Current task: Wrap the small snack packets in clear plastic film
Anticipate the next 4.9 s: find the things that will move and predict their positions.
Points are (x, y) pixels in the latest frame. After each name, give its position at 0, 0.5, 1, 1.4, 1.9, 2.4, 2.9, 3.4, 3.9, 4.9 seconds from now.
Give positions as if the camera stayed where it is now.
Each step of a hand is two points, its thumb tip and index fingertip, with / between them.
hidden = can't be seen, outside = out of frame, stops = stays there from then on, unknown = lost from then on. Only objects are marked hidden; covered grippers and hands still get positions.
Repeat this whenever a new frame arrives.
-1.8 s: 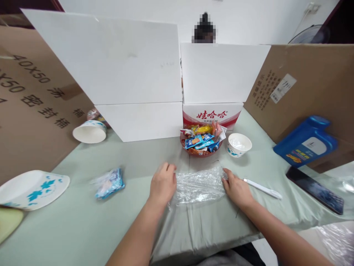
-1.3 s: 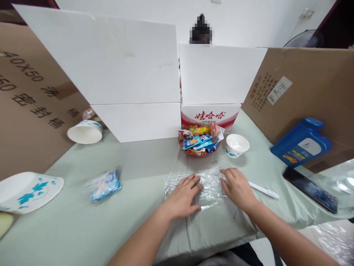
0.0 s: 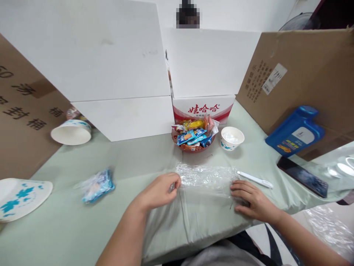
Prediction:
clear plastic film sheet: (206, 180) (206, 185) (203, 185) (219, 193) (218, 187) (214, 183) (212, 187) (212, 191) (205, 183) (208, 179)
left hand: (173, 190)/(177, 191) (176, 178)/(178, 177) (191, 186)/(192, 178) (198, 192)/(202, 189) (205, 213)/(215, 209) (203, 209)/(217, 204) (205, 201)/(211, 196) (203, 202)/(211, 200) (196, 197)/(206, 193) (201, 195)/(207, 190)
right hand: (236, 205)/(231, 197) (235, 181)/(232, 176) (217, 214)/(209, 185) (246, 226)/(235, 213) (222, 179)/(219, 181) (213, 165)/(213, 162) (208, 179)/(202, 172) (220, 215)/(211, 210) (206, 178)/(203, 178) (212, 170)/(208, 168)

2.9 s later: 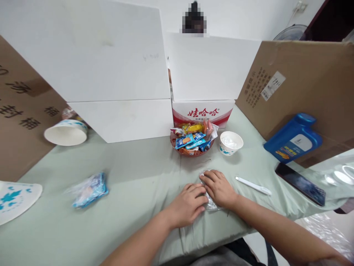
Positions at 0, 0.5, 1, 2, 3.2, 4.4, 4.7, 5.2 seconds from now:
clear plastic film sheet: (210, 194) (210, 197) (202, 189) (206, 185) hidden hidden hidden hidden
clear plastic film sheet: (86, 189) (86, 189) (86, 189) (86, 189) hidden (204, 185) (207, 182) (201, 184)
blue snack packets: (91, 192) (91, 192) (91, 192) (91, 192) (91, 192) (202, 185) stops
left hand: (202, 208)/(208, 203) (200, 209)/(208, 207) (193, 203)/(203, 199) (199, 201)/(205, 197) (127, 185)/(116, 169) (195, 198)/(196, 173) (198, 197)/(201, 179) (180, 184)/(186, 184)
right hand: (206, 185)/(200, 177) (217, 224)/(209, 218) (204, 184)/(201, 183) (210, 175)/(206, 173) (240, 159)/(237, 154) (223, 184)/(214, 180) (238, 178)/(234, 174) (220, 185)/(217, 187)

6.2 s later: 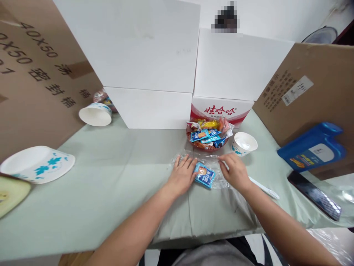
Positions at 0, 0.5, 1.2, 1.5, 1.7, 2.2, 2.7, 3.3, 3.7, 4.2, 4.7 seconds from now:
clear plastic film sheet: (206, 170) (203, 168) (199, 192) (199, 194) (205, 193) (204, 192) (201, 195) (206, 191) (215, 194) (215, 186) (211, 181)
blue snack packets: (204, 175) (202, 175) (198, 179) (201, 184) (211, 177) (197, 136) (205, 133) stops
left hand: (196, 171)/(199, 162) (189, 170)/(194, 161) (189, 195)/(194, 160) (188, 195)/(191, 162) (189, 197)/(190, 164) (190, 196)/(191, 165) (193, 173)/(188, 168) (195, 176)/(192, 165) (191, 235)/(195, 214) (191, 180)/(192, 177) (187, 169)/(189, 159)
right hand: (220, 161)/(216, 159) (213, 173)/(211, 169) (197, 185)/(193, 163) (200, 193)/(195, 175) (207, 176)/(207, 165) (194, 141)/(194, 136) (206, 203)/(205, 176) (231, 209)/(226, 181) (246, 228)/(238, 226) (243, 189)/(238, 185) (237, 180)/(235, 172)

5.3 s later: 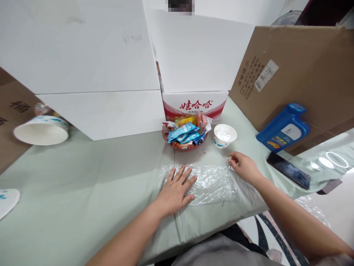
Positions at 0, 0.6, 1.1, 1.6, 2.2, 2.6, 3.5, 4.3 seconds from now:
clear plastic film sheet: (200, 185) (200, 187) (199, 184) (197, 183) (195, 179) (197, 179) (195, 178) (206, 197)
right hand: (229, 161)/(227, 157) (212, 176)/(217, 170) (222, 156)/(223, 154) (212, 164)/(210, 159) (224, 205)/(216, 186) (235, 192)/(230, 191) (218, 177)/(218, 166) (229, 223)/(223, 202)

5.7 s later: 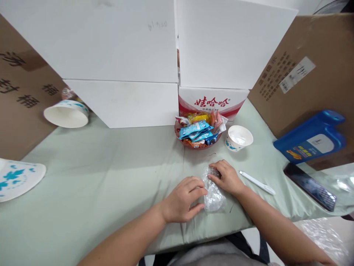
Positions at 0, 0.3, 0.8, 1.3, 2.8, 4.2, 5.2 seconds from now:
clear plastic film sheet: (213, 191) (213, 188) (209, 184) (210, 180) hidden hidden hidden
blue snack packets: (195, 129) (195, 129) (195, 129) (195, 129) (195, 129) (193, 130) (264, 121)
small white paper bowl with teal print: (239, 138) (239, 138) (239, 138) (239, 138) (248, 121) (277, 90) (277, 90)
red basket of snacks: (200, 132) (200, 132) (200, 132) (200, 132) (200, 132) (200, 133) (260, 120)
left hand: (204, 207)/(209, 199) (205, 225)/(213, 211) (204, 208)/(208, 208) (201, 204)/(206, 173) (196, 193)/(202, 186) (202, 192)/(203, 184) (195, 189)/(202, 186)
right hand: (209, 174)/(208, 167) (215, 170)/(211, 166) (213, 214)/(206, 199) (218, 178)/(213, 178) (243, 127)/(245, 123) (183, 145)/(181, 142) (262, 134)/(261, 136)

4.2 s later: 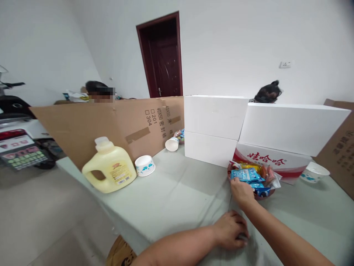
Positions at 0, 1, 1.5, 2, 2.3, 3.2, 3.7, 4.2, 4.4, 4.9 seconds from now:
blue snack packets: (245, 175) (345, 198) (333, 181) stops
red basket of snacks: (252, 180) (336, 194) (333, 182) stops
white paper bowl with teal print: (172, 144) (172, 144) (172, 144) (172, 144) (177, 142) (178, 155) (169, 182) (184, 216) (192, 225) (202, 232)
small bowl filled with snacks: (180, 136) (180, 136) (180, 136) (180, 136) (180, 136) (179, 137) (175, 154) (200, 176) (210, 182) (210, 185)
left hand: (246, 249)/(248, 240) (240, 237)/(248, 238) (248, 246)/(247, 240) (187, 163)/(188, 155) (176, 144)/(176, 137) (182, 147)/(180, 144) (173, 170)/(175, 171) (192, 201)/(196, 203) (201, 212)/(206, 214) (199, 210)/(209, 212)
right hand: (233, 185)/(231, 182) (348, 219)/(349, 222) (295, 195)/(296, 189) (198, 192)/(198, 195) (199, 194)/(198, 197) (200, 195)/(198, 197) (199, 193)/(198, 196) (213, 181)/(211, 185) (223, 186)/(220, 191) (225, 185)/(219, 192)

